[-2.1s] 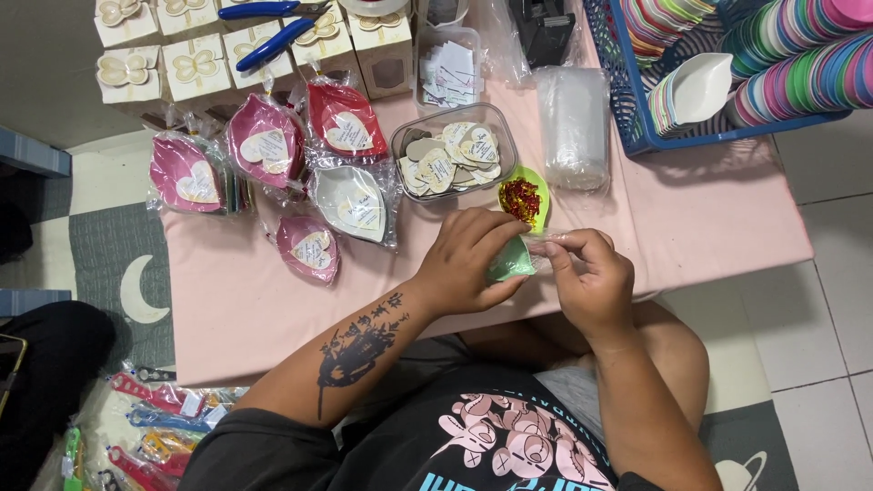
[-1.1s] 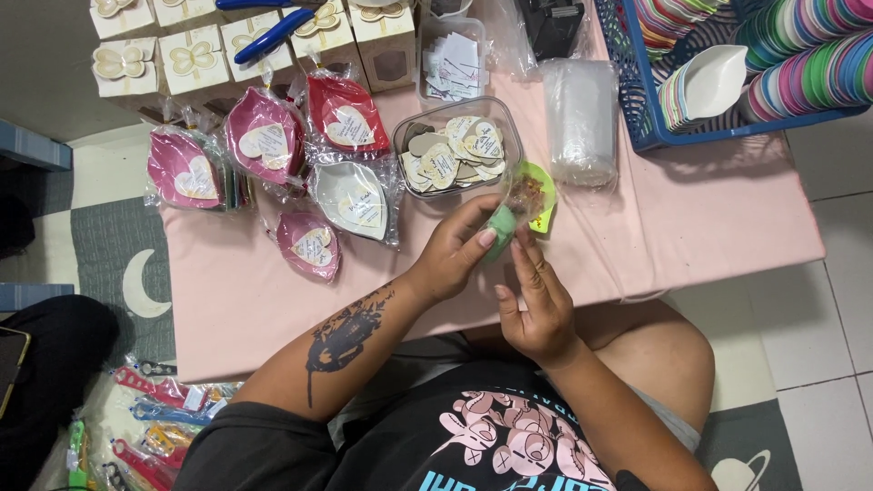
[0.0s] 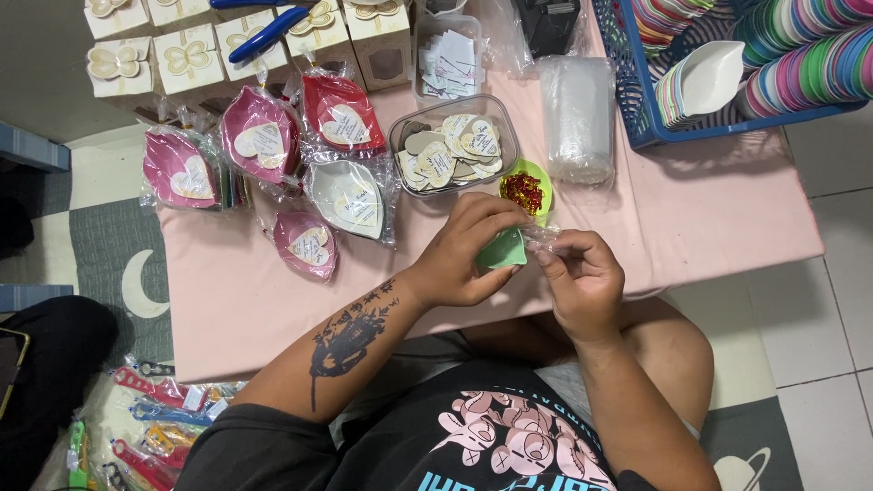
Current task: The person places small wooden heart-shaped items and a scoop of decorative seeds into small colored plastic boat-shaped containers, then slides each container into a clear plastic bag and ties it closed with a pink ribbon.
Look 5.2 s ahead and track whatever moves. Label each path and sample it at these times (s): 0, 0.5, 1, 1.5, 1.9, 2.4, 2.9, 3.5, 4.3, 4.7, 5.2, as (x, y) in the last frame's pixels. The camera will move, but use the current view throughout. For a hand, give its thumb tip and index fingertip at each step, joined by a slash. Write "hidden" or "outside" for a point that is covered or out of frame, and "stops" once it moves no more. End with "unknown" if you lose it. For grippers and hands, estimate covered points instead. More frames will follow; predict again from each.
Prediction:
green boat-shaped dish in clear plastic bag: (503, 250) (503, 255) (502, 256) (499, 257) (498, 265) (501, 272) (500, 270) (502, 269) (512, 266) (510, 269) (511, 274)
left hand: (519, 266)/(527, 221) (513, 275)/(524, 233) (525, 289)/(526, 234) (521, 267)/(517, 236) (521, 282)/(520, 249) (517, 289)/(522, 255) (517, 283)/(521, 253) (526, 278)/(523, 244) (529, 279)/(528, 243) (530, 280)/(518, 243) (531, 286)/(520, 249)
right hand: (538, 257)/(553, 251) (541, 268)/(553, 215) (539, 257)/(534, 259) (547, 268)/(537, 252) (529, 273)/(519, 262) (534, 276)/(531, 277) (529, 281)/(522, 279) (531, 271)/(536, 259) (543, 262)/(540, 259) (540, 265)/(533, 253) (542, 263)/(530, 264)

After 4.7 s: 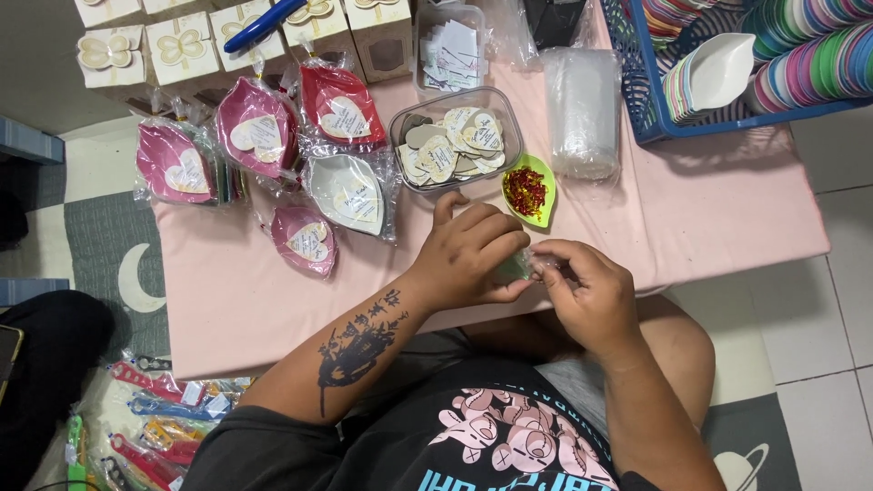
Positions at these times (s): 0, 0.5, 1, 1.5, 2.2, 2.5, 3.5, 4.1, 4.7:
green boat-shaped dish in clear plastic bag: (513, 267) (513, 272) (516, 264) (524, 251) (509, 265) (510, 262) (512, 259) (504, 258) (499, 273)
left hand: (533, 279)/(521, 241) (534, 284)/(523, 247) (537, 269)/(524, 238) (536, 252)/(530, 234) (530, 286)/(538, 247) (532, 280)/(537, 244) (532, 274)/(529, 240) (529, 285)/(538, 236) (520, 279)/(512, 263)
right hand: (543, 264)/(536, 251) (545, 261)/(532, 263) (534, 256)/(532, 258) (547, 240)/(548, 244) (538, 274)/(536, 271) (538, 265)/(542, 261) (551, 253)/(543, 258) (540, 271)/(537, 271) (534, 269)/(527, 261)

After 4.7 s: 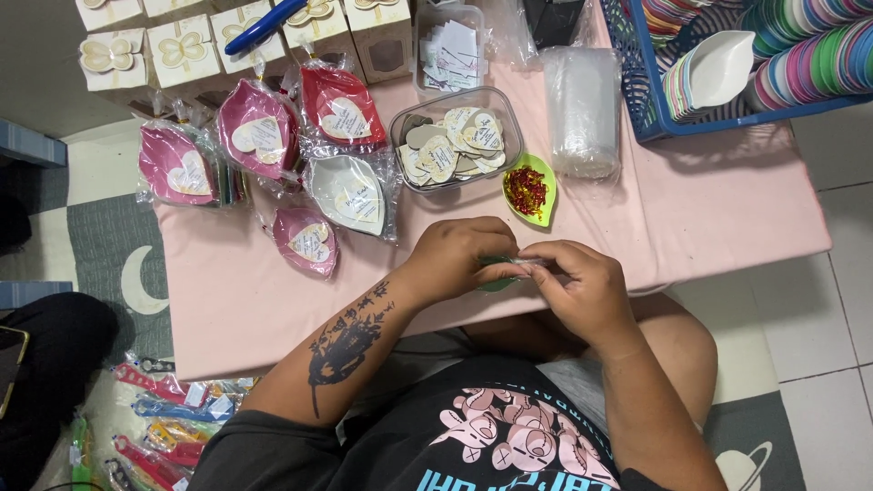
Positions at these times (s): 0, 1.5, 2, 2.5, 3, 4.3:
green boat-shaped dish in clear plastic bag: (498, 273) (506, 267) (505, 269) (503, 302) (503, 270) hidden
left hand: (519, 278)/(511, 262) (531, 267)/(521, 250) (529, 267)/(519, 271) (531, 292)/(510, 305) (527, 271)/(519, 259) (525, 258)/(520, 251)
right hand: (533, 268)/(526, 260) (541, 242)/(537, 235) (541, 252)/(538, 225) (533, 291)/(531, 287) (535, 267)/(538, 264) (539, 242)/(551, 231)

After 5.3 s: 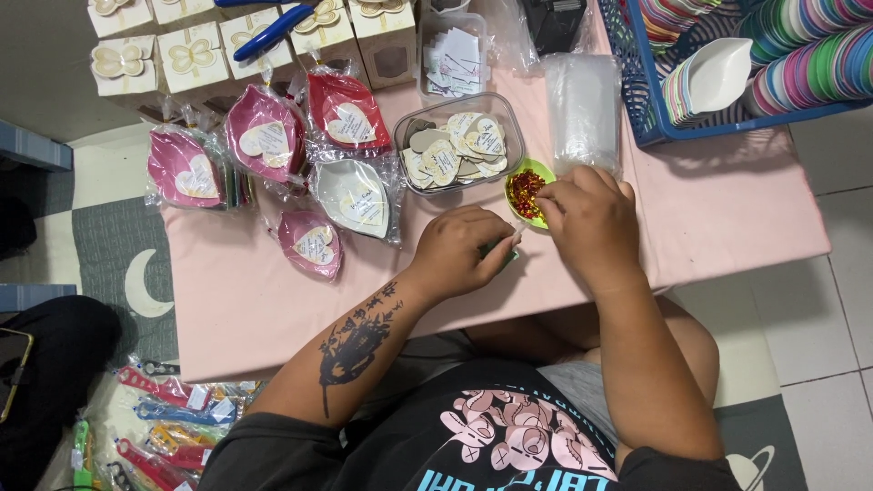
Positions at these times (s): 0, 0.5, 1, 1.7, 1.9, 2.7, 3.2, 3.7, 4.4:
green boat-shaped dish in clear plastic bag: (506, 251) (500, 256) (505, 265) (508, 267) (508, 266) (530, 243) (526, 251) (530, 253) (533, 242)
metallic twist tie: hidden (552, 203) (536, 233) (542, 234) (538, 237) (548, 213) hidden hidden hidden
left hand: (509, 241)/(507, 238) (515, 229)/(520, 236) (524, 240)/(532, 244) (530, 245)/(531, 248) (530, 244)/(531, 247) (546, 211)/(549, 225) (546, 223)/(534, 234) (539, 232)/(531, 239) (544, 231)/(542, 225)
right hand: (542, 204)/(543, 197) (554, 206)/(552, 206) (544, 238)/(543, 238) (545, 243)/(550, 227) (546, 241)/(548, 236) (544, 226)/(551, 218) (535, 243)/(534, 215) (538, 245)/(544, 232) (546, 234)/(551, 226)

